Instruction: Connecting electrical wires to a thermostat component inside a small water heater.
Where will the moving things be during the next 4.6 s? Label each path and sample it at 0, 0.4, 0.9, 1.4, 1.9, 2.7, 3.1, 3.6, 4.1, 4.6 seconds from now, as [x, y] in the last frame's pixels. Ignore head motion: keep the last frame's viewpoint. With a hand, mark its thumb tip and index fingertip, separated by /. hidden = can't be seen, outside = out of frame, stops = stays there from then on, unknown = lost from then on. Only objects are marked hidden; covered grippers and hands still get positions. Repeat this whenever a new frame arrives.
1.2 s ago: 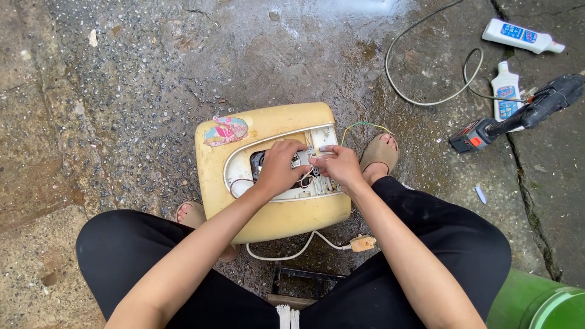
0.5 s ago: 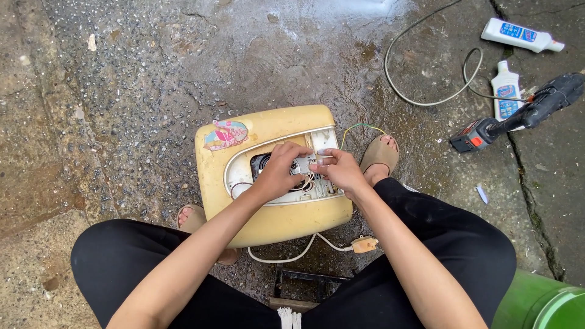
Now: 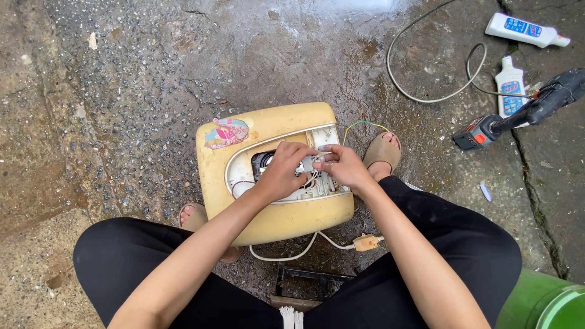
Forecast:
metal thermostat with copper probe: [307, 164] [308, 162] [306, 160] [304, 160] [309, 139] [305, 141] [309, 145] [308, 142] [307, 140] [305, 139]
white wires with terminal connectors: [311, 180] [311, 180] [311, 180] [306, 177] [292, 166] [302, 165] [307, 168] [307, 165] [306, 163] [302, 159]
left hand: [304, 176]/[315, 154] [305, 174]/[315, 153] [298, 169]/[301, 153] [299, 191]/[300, 175] [291, 155]/[292, 168] [295, 152]/[303, 161] [299, 157]/[306, 170] [299, 156]/[305, 169] stops
right hand: [315, 167]/[321, 150] [319, 163]/[326, 144] [319, 163]/[326, 144] [316, 159]/[324, 148] [318, 140]/[319, 140] [310, 128]/[305, 132] [317, 133]/[310, 137] [316, 128]/[310, 136] [316, 125]/[308, 131] [312, 125]/[305, 130]

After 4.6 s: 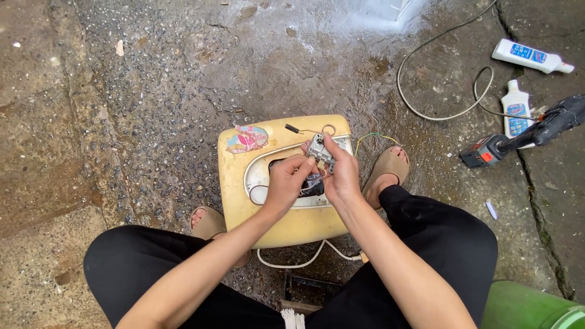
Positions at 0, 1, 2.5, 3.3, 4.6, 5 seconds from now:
white wires with terminal connectors: [317, 168] [312, 167] [315, 171] [294, 153] [317, 171] [320, 169]
left hand: [313, 162]/[317, 175] [309, 159]/[310, 173] [313, 168]/[317, 180] [294, 161]/[284, 151] [322, 161]/[323, 161] [322, 159]/[324, 160]

